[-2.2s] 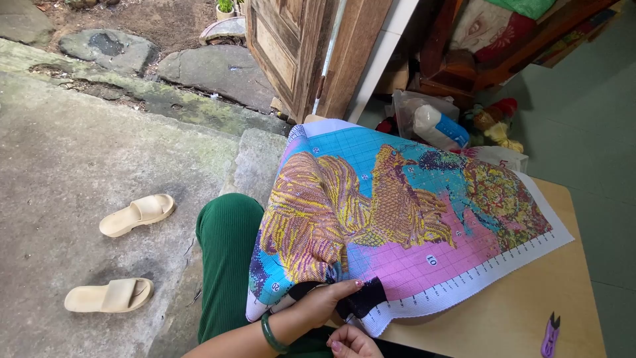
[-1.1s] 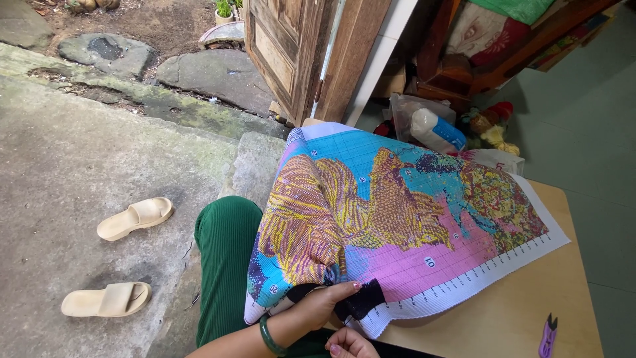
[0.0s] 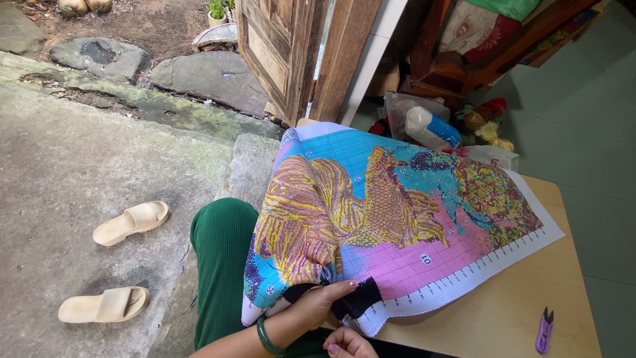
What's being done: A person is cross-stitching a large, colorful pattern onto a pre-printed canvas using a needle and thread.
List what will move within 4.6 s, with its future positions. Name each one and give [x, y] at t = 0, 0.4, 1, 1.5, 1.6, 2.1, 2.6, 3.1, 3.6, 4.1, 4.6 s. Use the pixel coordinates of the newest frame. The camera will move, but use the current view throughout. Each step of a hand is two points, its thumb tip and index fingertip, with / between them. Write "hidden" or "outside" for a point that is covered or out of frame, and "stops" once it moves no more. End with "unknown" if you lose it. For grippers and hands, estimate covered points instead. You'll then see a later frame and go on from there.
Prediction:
needle with black thread: hidden hidden [375, 307] [363, 289] [363, 288] [363, 287] [361, 288] [360, 284] [391, 307] [415, 314] [364, 285]
left hand: [354, 280]/[362, 273] [353, 280]/[362, 277] [356, 281]/[366, 284] stops
right hand: [327, 344]/[325, 344] [327, 344]/[325, 343] [380, 312]/[375, 311] [368, 296]/[367, 292] [368, 296]/[366, 292] [368, 294]/[364, 291] [369, 292]/[367, 293] [366, 285]/[365, 269] [432, 315]/[421, 317] [448, 313]/[454, 302] [370, 291]/[368, 284]

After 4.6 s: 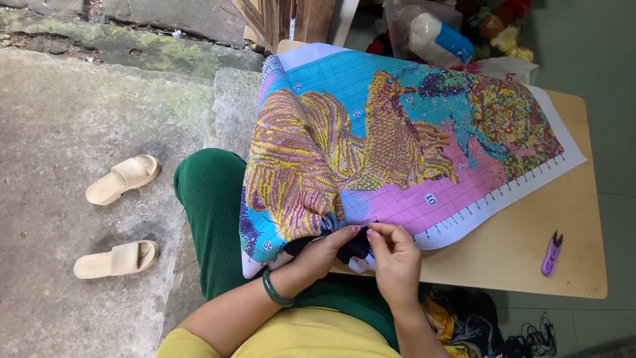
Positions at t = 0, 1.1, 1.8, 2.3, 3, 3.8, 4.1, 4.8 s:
needle with black thread: [365, 228] [362, 231] [361, 231] [362, 231] [362, 230] [365, 224] [384, 226] [409, 250]
right hand: [372, 233]/[369, 226] [364, 237]/[361, 233] [361, 236]/[360, 233] [364, 234]/[364, 234] [365, 233]/[365, 234] [372, 226]/[379, 205] [394, 229]/[392, 231] [437, 247]/[435, 240]

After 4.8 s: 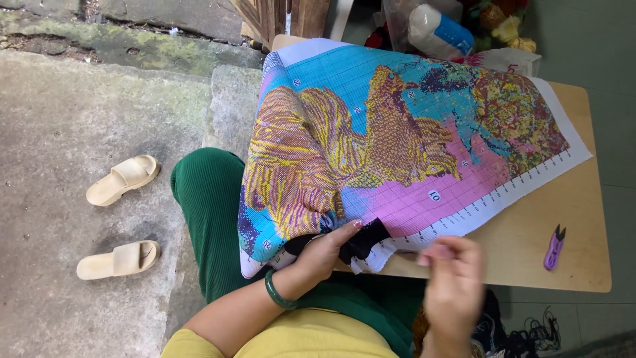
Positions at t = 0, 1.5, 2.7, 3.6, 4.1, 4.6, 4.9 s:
needle with black thread: [412, 253] [369, 232] [365, 229] [463, 252] [378, 228] stops
right hand: [440, 249]/[439, 242] [372, 236]/[369, 230] [367, 231]/[374, 232] [553, 264]/[544, 270] [382, 239]/[379, 230] stops

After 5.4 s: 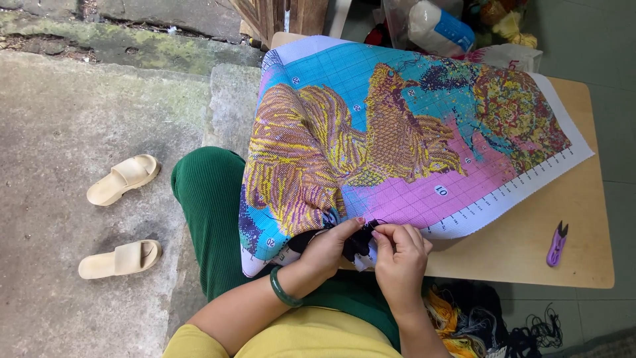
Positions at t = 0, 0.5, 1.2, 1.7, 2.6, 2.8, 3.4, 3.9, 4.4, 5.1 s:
needle with black thread: [374, 228] [370, 224] [470, 251] [378, 226] [377, 224] [374, 226] [373, 224] [365, 219] [459, 244] [377, 226]
right hand: [377, 234]/[376, 232] [375, 228]/[383, 222] [542, 259]/[530, 269] [381, 241]/[377, 232] [380, 232]/[377, 226] [379, 234]/[377, 232] [380, 229]/[376, 230] [368, 224]/[369, 210] [517, 254]/[508, 261] [379, 237]/[378, 228]

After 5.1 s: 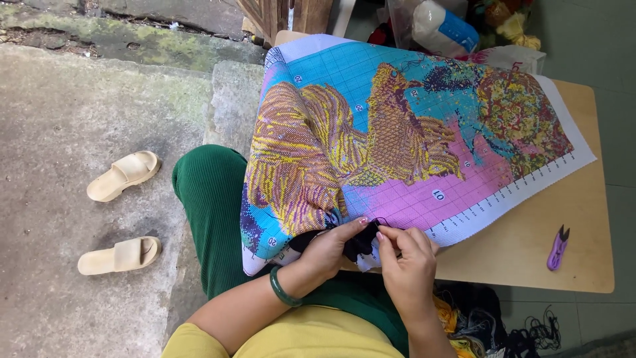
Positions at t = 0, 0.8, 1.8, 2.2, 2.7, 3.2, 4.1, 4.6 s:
right hand: [380, 237]/[379, 228] [380, 235]/[378, 226] [380, 230]/[377, 231] [379, 231]/[377, 230] [379, 229]/[377, 230] [374, 223]/[381, 204] [403, 239]/[397, 237] [379, 234]/[378, 227]

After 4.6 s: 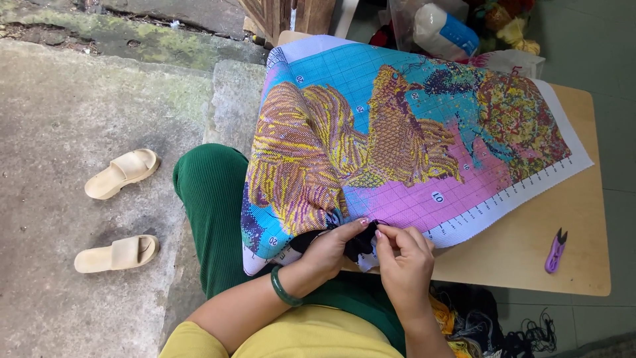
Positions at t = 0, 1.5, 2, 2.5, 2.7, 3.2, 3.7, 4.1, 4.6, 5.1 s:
needle with black thread: [377, 225] [373, 223] [379, 220] [446, 237] [449, 238] [379, 225] stops
right hand: [379, 235]/[378, 227] [376, 228]/[386, 225] [389, 215]/[383, 203] [485, 241]/[474, 244] [481, 236]/[482, 238] [381, 238]/[379, 231] [382, 235]/[380, 228] [382, 234]/[379, 230] stops

